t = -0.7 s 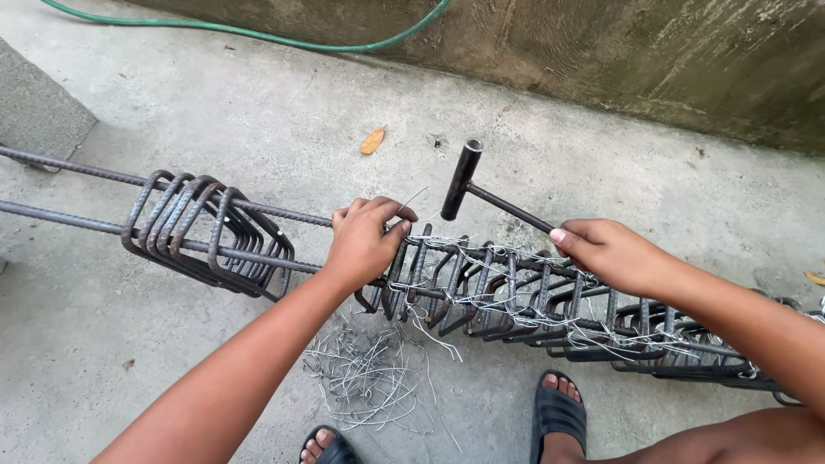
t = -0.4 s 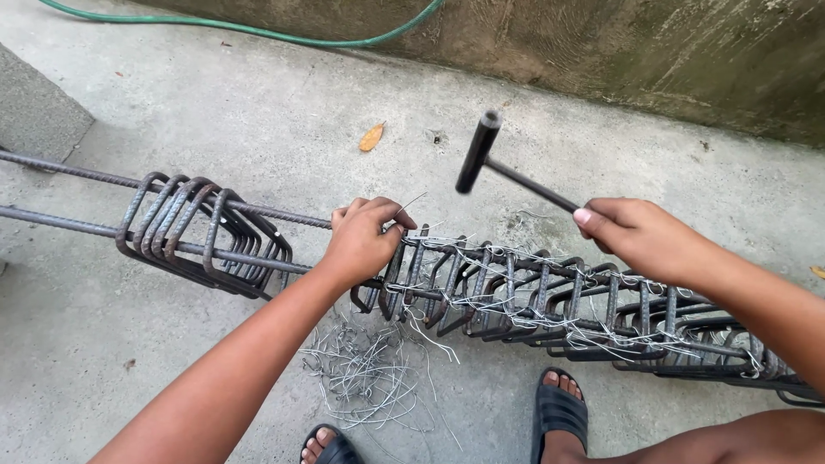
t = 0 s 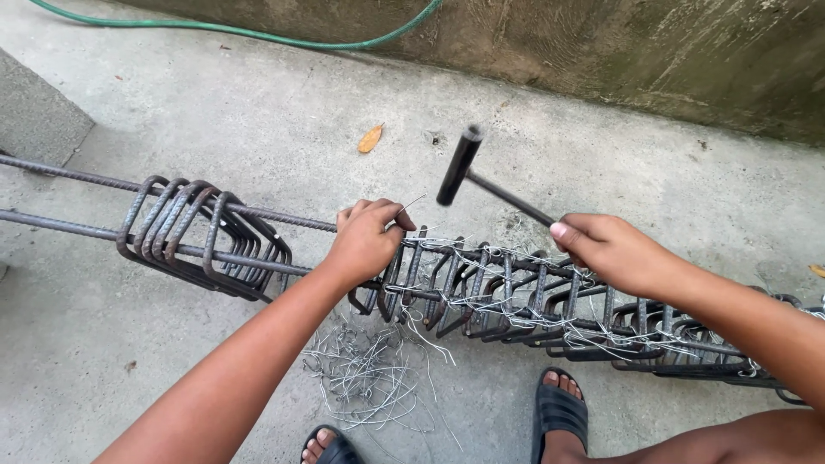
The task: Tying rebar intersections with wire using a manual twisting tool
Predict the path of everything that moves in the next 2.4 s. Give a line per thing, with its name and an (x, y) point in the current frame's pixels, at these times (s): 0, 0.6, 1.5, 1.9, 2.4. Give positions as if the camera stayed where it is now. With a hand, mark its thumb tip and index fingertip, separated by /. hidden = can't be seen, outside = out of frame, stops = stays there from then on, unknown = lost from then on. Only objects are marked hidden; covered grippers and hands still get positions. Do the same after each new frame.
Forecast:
black T-shaped metal twisting tool: (495, 191) (473, 204) (467, 189) (507, 178) (502, 195)
left hand: (396, 232)/(407, 236) (388, 228)/(394, 211) (384, 238)/(389, 227) (397, 250)/(405, 210) (399, 252)/(409, 213)
right hand: (556, 232)/(565, 263) (535, 241)/(547, 268) (521, 236)/(532, 267) (570, 230)/(573, 258) (565, 243)/(569, 267)

